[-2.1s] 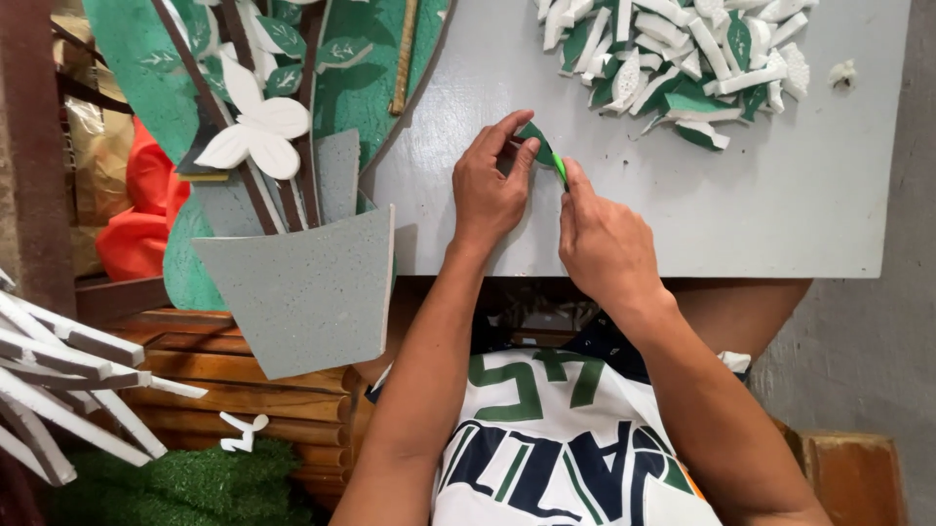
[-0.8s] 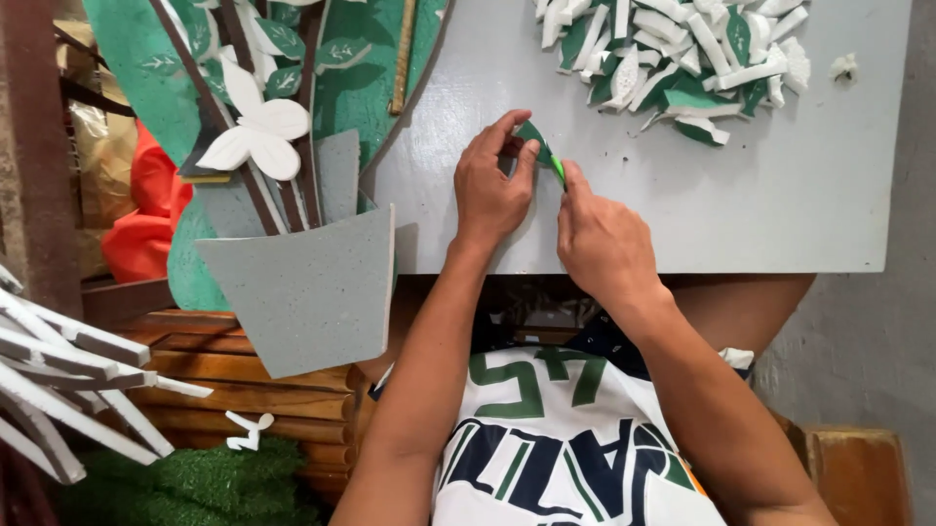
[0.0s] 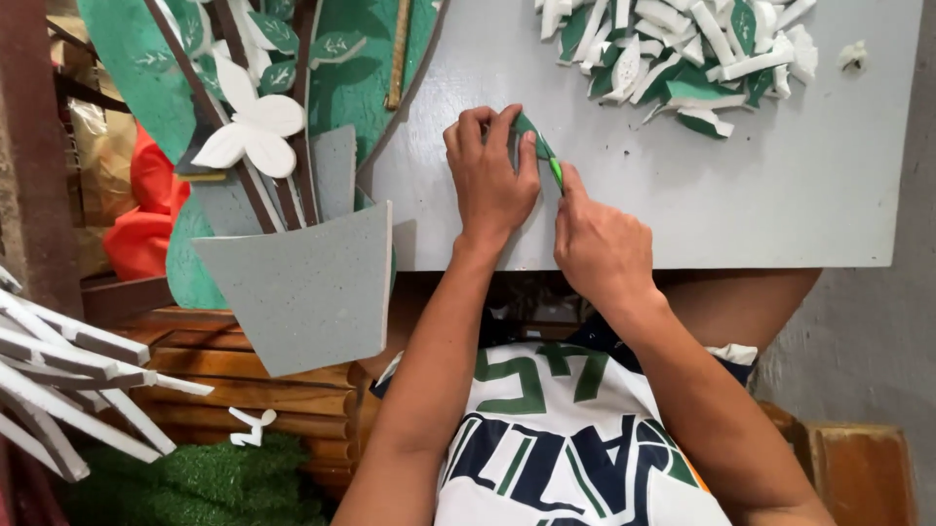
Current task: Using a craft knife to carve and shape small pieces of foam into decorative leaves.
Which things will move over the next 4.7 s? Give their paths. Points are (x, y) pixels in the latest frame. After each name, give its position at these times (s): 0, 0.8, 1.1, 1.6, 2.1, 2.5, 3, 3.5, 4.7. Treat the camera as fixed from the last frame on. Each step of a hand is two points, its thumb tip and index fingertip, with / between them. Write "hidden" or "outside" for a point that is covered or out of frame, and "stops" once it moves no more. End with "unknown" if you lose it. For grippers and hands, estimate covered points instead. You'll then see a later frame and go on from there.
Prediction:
green craft knife: (556, 171) (595, 133) (590, 143) (577, 146) (607, 145) (576, 173) (564, 171) (564, 167) (565, 157)
white foam offcut strip: hidden (560, 144) (570, 167) (576, 188) (583, 211) stops
left hand: (528, 136)/(519, 112) (528, 136)/(525, 105) (522, 134)/(526, 105) (535, 139)/(527, 102) (549, 147)/(540, 139) stops
right hand: (567, 207)/(565, 166) (569, 167)/(584, 138) (569, 180)/(582, 174) (548, 171)/(554, 160) (604, 168)/(581, 152) (576, 205)/(572, 158) (563, 193)/(557, 151) (566, 191)/(559, 158) (574, 178)/(561, 164)

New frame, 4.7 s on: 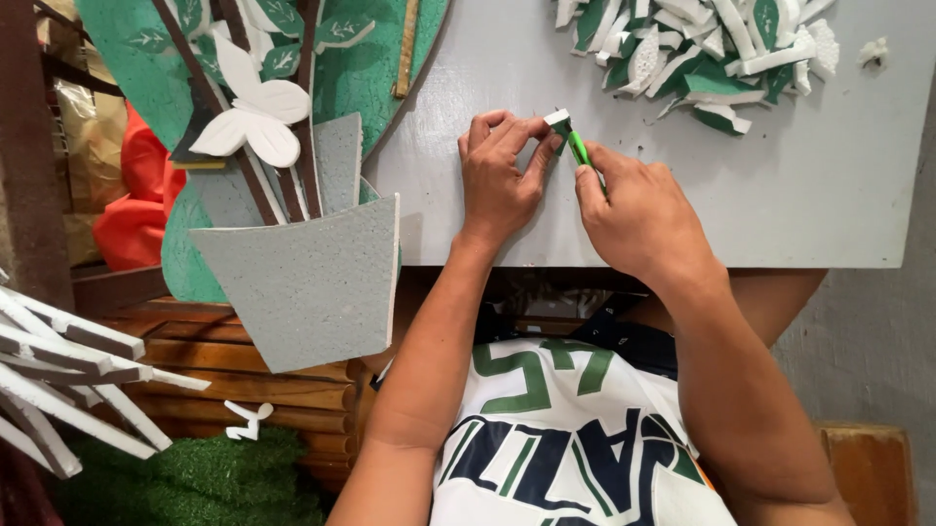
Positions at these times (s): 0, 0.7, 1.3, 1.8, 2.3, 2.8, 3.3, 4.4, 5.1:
green craft knife: (579, 150) (577, 148) (622, 226) (579, 203) (585, 201) (586, 191) (589, 191) (593, 192) (599, 191)
right hand: (589, 173)/(573, 158) (589, 167)/(571, 166) (622, 219)/(609, 206) (587, 185)/(556, 172) (592, 183)/(552, 171) (593, 172)/(551, 161) (594, 170)/(551, 159) (592, 170)/(553, 166) (597, 161)/(560, 172)

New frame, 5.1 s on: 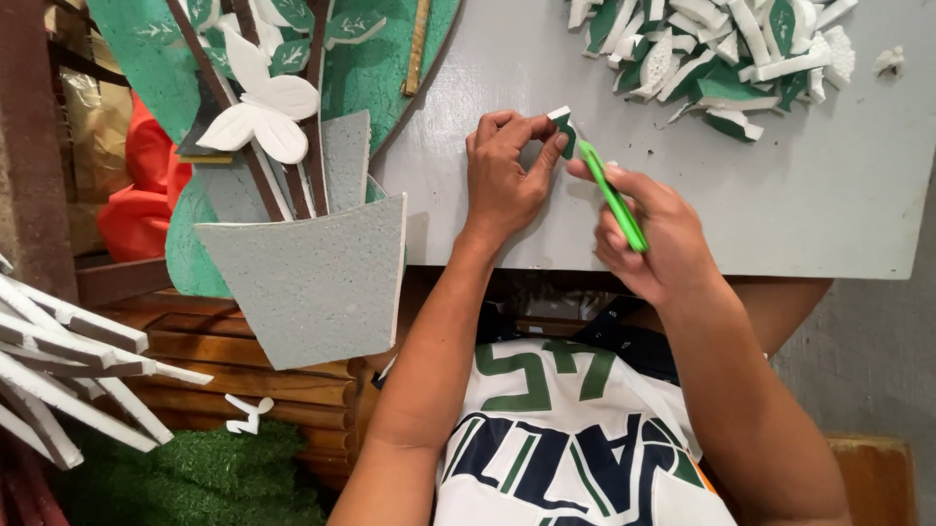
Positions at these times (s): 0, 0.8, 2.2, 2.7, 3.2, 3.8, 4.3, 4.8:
green craft knife: (611, 194) (620, 127) (766, 171) (763, 108) (648, 190) (638, 149) (596, 190) (591, 191)
small green foam leaf: (562, 130) (561, 133) (550, 96) (557, 42) stops
long green and white foam piece: (731, 91) (731, 91) (731, 91) (737, 92) (609, 163) (556, 151) (552, 142) (546, 141)
left hand: (564, 136)/(561, 132) (545, 124)/(534, 110) (549, 120)/(533, 113) (556, 54)/(529, 22) (595, 171)/(586, 135) (560, 166)/(539, 133) (555, 160)/(558, 127) (553, 158)/(569, 134)
right hand: (610, 164)/(572, 174) (589, 142)/(587, 132) (727, 169)/(743, 163) (744, 107)/(762, 87) (618, 177)/(618, 159) (640, 172)/(623, 145) (590, 200)/(594, 160) (585, 202)/(588, 161)

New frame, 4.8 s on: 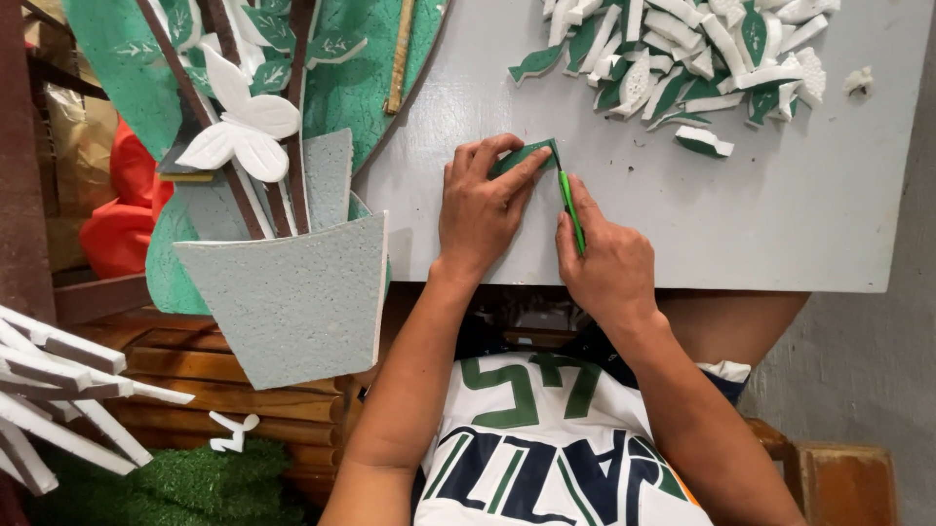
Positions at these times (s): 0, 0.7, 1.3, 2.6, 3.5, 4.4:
green craft knife: (570, 207) (558, 177) (585, 239) (605, 193) (575, 172) (578, 160)
long green and white foam piece: (526, 158) (524, 154) (522, 156) (537, 136) stops
left hand: (533, 174)/(549, 151) (534, 173)/(548, 154) (533, 174)/(545, 150) (531, 148)/(532, 117) stops
right hand: (565, 218)/(567, 178) (562, 211)/(566, 176) (587, 266)/(586, 224) (611, 190)/(591, 176) (579, 172)/(566, 147) (584, 166)/(564, 145)

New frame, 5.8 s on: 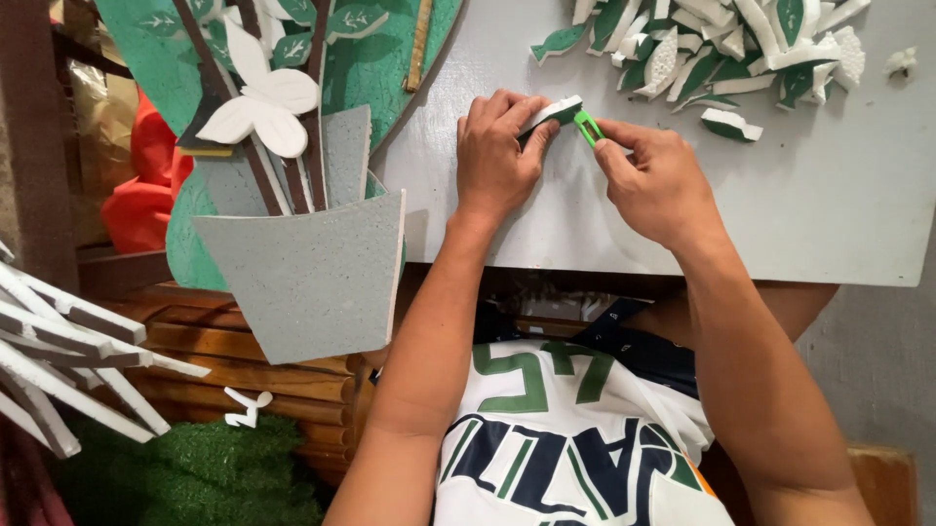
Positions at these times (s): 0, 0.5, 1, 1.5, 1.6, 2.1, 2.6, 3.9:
green craft knife: (589, 129) (588, 129) (584, 160) (564, 139) (563, 138) (562, 133) (570, 134) (573, 130)
right hand: (606, 147)/(569, 141) (606, 147)/(567, 138) (587, 182)/(584, 136) (584, 182)/(569, 138) (581, 179)/(569, 136) (580, 172)/(569, 129) (586, 170)/(575, 128) (588, 167)/(579, 126)

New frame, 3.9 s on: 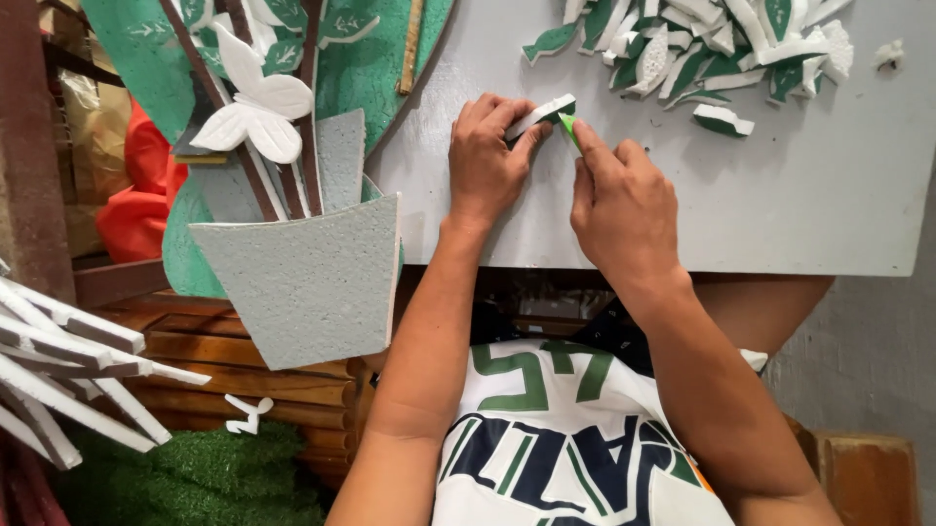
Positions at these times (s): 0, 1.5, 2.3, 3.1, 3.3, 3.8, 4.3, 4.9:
green craft knife: (569, 129) (588, 152) (579, 145) (571, 129) (571, 129) (612, 149) (678, 227) (627, 289)
long green and white foam piece: (543, 115) (545, 117) (545, 117) (544, 115) (543, 116) (551, 103) (547, 101) (565, 107)
right hand: (585, 165)/(575, 124) (598, 154)/(575, 147) (584, 143)/(572, 149) (585, 144)/(565, 140) (585, 144)/(566, 141) (625, 174)/(618, 153) (671, 249)/(661, 260) (572, 270)/(599, 320)

